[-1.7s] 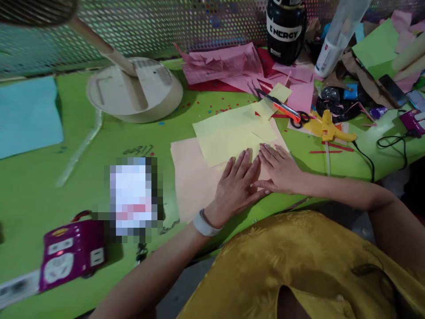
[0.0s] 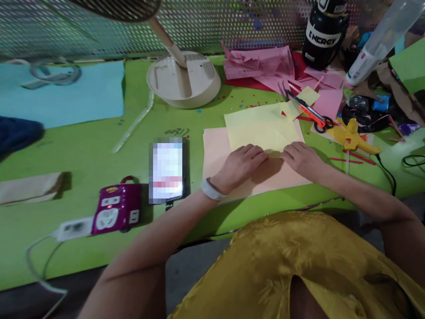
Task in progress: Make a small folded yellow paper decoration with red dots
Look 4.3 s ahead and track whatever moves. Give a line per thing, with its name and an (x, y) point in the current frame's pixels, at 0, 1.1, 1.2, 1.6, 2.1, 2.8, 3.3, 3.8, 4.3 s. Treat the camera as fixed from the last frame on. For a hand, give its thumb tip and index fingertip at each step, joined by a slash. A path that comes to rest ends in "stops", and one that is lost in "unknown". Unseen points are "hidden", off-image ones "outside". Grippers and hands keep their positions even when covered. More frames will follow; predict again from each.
folded yellow paper triangle: (274, 146) (274, 148) (275, 148) (277, 150) (283, 147) (279, 144) (276, 144) (275, 150) (274, 148)
left hand: (262, 159)/(266, 158) (267, 154)/(265, 158) (266, 153)/(265, 156) (263, 166)/(277, 155) (285, 179)/(281, 152) (281, 179)/(279, 152) (286, 180)/(282, 154) (268, 192)/(258, 156) (268, 155)/(262, 163)
right hand: (287, 155)/(283, 158) (285, 151)/(285, 153) (283, 151)/(285, 153) (284, 152)/(286, 154) (294, 149)/(298, 153) (274, 180)/(279, 153) (277, 183)/(280, 153) (290, 179)/(297, 148) (280, 155)/(286, 158)

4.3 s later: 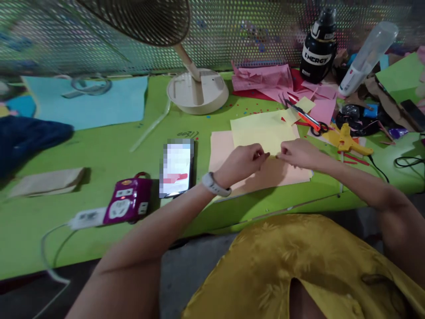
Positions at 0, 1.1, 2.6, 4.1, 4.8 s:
folded yellow paper triangle: (273, 149) (280, 148) (267, 148) (276, 153) (275, 135)
left hand: (267, 155)/(262, 162) (281, 158)/(263, 164) (256, 151)/(240, 161) (276, 145)/(276, 150) (269, 133)/(267, 140)
right hand: (278, 155)/(284, 158) (302, 151)/(311, 148) (285, 159)/(289, 155) (282, 156)/(272, 158) (280, 141)/(282, 119)

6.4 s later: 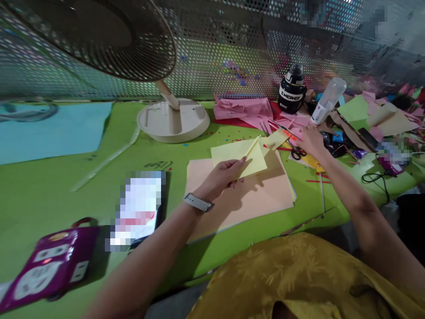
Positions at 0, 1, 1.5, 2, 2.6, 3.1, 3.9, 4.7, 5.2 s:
folded yellow paper triangle: (255, 159) (256, 162) (253, 156) (244, 168) (238, 162) (243, 164) (246, 166) stops
black-handled scissors: (292, 150) (294, 161) (280, 160) (271, 177) (273, 172) (271, 188) stops
left hand: (249, 158)/(248, 170) (251, 161)/(244, 171) (249, 160)/(242, 167) (239, 170)/(233, 180) (228, 164)/(223, 175) (233, 168)/(228, 178) (236, 171)/(232, 180) (237, 171)/(233, 182) (233, 169)/(233, 178)
right hand: (297, 141)/(299, 132) (301, 168)/(298, 159) (286, 178)/(285, 169) (281, 188)/(278, 182) (276, 181)/(282, 186) (270, 201)/(280, 197) stops

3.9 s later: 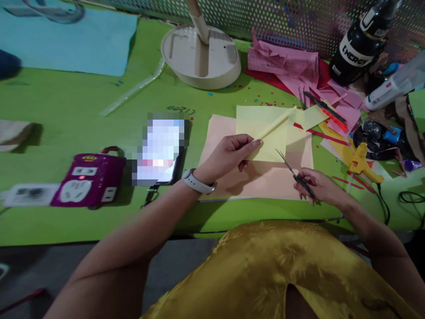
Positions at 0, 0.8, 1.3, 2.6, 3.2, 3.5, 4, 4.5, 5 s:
folded yellow paper triangle: (274, 142) (275, 143) (275, 144) (273, 142) (277, 145) (278, 146) (281, 152) stops

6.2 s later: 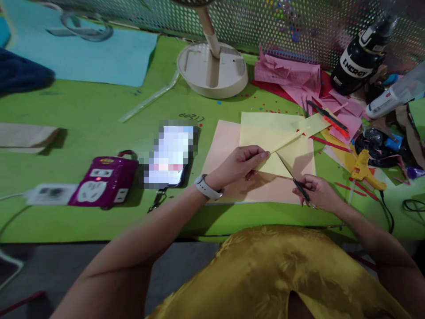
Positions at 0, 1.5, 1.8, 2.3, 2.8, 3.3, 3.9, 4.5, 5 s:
folded yellow paper triangle: (284, 158) (280, 160) (278, 171) stops
black-handled scissors: (295, 179) (321, 156) stops
left hand: (269, 155)/(264, 164) (266, 155)/(256, 163) (269, 164)/(260, 173) (271, 167)/(271, 163) (270, 166)/(273, 163) (268, 168)/(274, 164) (269, 188)/(276, 185) (278, 196)/(274, 186) (277, 194)/(274, 187)
right hand: (288, 192)/(299, 191) (327, 155)/(327, 150) (296, 175)/(282, 172) (285, 174)/(284, 174) (280, 171)/(285, 174) (281, 168)/(286, 172) stops

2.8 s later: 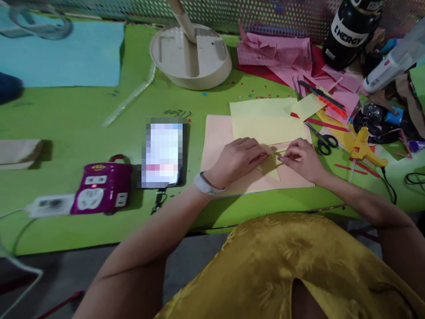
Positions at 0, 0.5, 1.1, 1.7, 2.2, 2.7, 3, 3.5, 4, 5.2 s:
left hand: (267, 154)/(270, 151) (265, 157)/(271, 152) (269, 176)/(276, 173) (279, 183)/(274, 174) (278, 182)/(274, 175) (278, 182)/(274, 175) (279, 181)/(273, 174) (280, 184)/(278, 176) (278, 181)/(277, 172) (276, 181)/(277, 175)
right hand: (278, 158)/(283, 161) (279, 156)/(285, 159) (277, 153)/(284, 159) (277, 153)/(284, 159) (278, 155)/(284, 159) (278, 155)/(284, 159) (278, 156)/(283, 159) (278, 157)/(283, 158) (282, 153)/(284, 153) (281, 166)/(296, 169)

